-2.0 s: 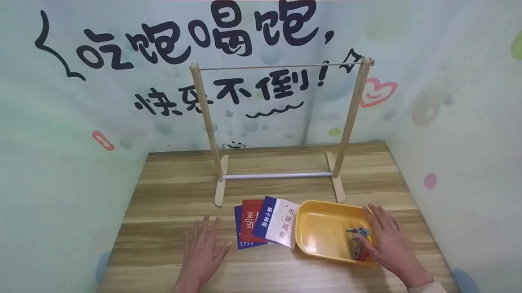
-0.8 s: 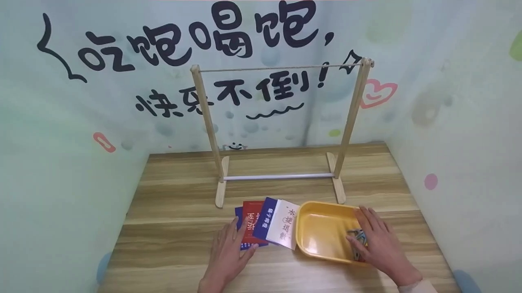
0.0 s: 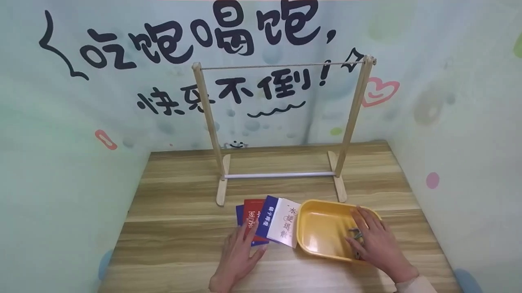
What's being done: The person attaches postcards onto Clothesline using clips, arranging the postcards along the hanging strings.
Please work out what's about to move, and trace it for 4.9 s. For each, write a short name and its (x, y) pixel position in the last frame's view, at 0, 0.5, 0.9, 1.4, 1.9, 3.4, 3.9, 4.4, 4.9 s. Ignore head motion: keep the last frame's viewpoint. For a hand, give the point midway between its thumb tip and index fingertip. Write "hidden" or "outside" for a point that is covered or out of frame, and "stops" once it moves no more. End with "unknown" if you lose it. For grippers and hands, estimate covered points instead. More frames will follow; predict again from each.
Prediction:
left hand: (260, 227) (262, 230) (269, 228) (274, 229) (276, 229) (273, 226) (275, 228) stops
right hand: (347, 218) (347, 220) (346, 224) (346, 227) (346, 232) (355, 227) stops

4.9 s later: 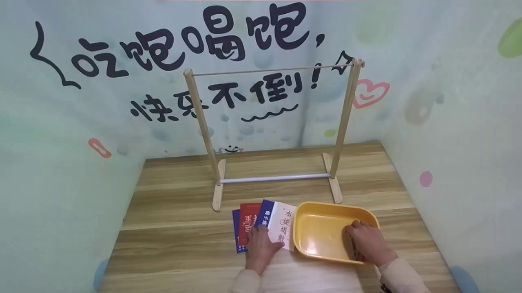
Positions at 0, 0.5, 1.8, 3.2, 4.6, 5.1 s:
right hand: (349, 226) (352, 227) (347, 227) (339, 225) (339, 220) (336, 215)

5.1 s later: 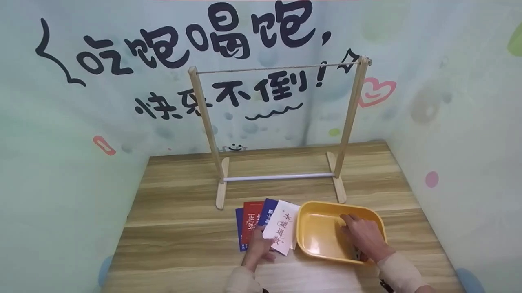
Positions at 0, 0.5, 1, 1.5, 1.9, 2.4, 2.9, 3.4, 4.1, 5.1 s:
pink postcard with red Chinese characters: (281, 227) (277, 223) (270, 216) (258, 208) (251, 199) (249, 189) (242, 181) (239, 176) (235, 170) (233, 156)
gray clip: hidden hidden hidden (332, 205) (328, 196) (317, 175) (312, 167) (308, 154) hidden hidden
left hand: (269, 229) (260, 226) (255, 220) (245, 215) (239, 207) (236, 197) (230, 190) (226, 184) (224, 180) (221, 165)
right hand: (340, 215) (337, 212) (337, 211) (330, 199) (326, 191) (316, 172) (311, 162) (305, 147) (289, 134) (276, 122)

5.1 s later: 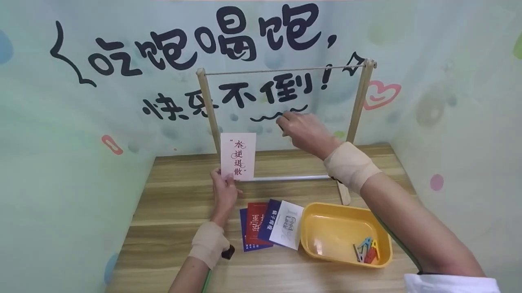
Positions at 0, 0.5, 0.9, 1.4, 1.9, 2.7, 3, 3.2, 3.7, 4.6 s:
pink postcard with red Chinese characters: (238, 156) (239, 146) (234, 138) (227, 120) (222, 107) stops
left hand: (226, 165) (228, 157) (224, 148) (218, 131) (214, 120) stops
right hand: (282, 123) (277, 110) (269, 101) (253, 83) (238, 61) (229, 54) (227, 58) (226, 58) (223, 62) (224, 52)

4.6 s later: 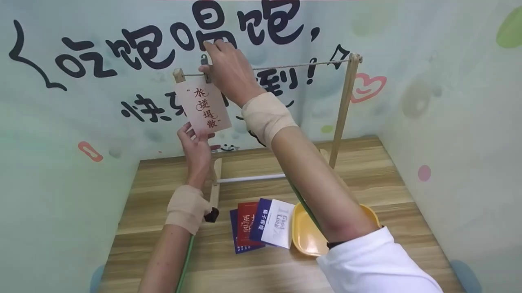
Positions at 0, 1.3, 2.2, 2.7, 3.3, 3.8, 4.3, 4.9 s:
left hand: (196, 119) (206, 147) (226, 160) (244, 169) (257, 185) (267, 199) (267, 212) (270, 223)
right hand: (202, 49) (239, 88) (262, 145) (273, 170) (286, 190) (293, 203) (303, 214) (322, 221)

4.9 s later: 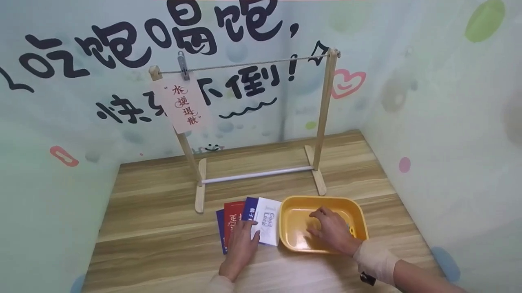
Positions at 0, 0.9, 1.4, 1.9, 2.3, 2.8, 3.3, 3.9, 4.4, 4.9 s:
white Good Luck postcard: (266, 221) (266, 221) (266, 221) (265, 221) (265, 221) (264, 221) (263, 218) (254, 216) stops
gray clip: hidden hidden hidden hidden hidden hidden (319, 233) (315, 228) (309, 230) (305, 231)
left hand: (257, 222) (253, 220) (256, 223) (253, 224) (253, 224) (254, 224) (251, 222) (246, 219) stops
right hand: (308, 217) (331, 223) (330, 226) (331, 227) (326, 224) (317, 219) (315, 217) (312, 213) (307, 220) (303, 221)

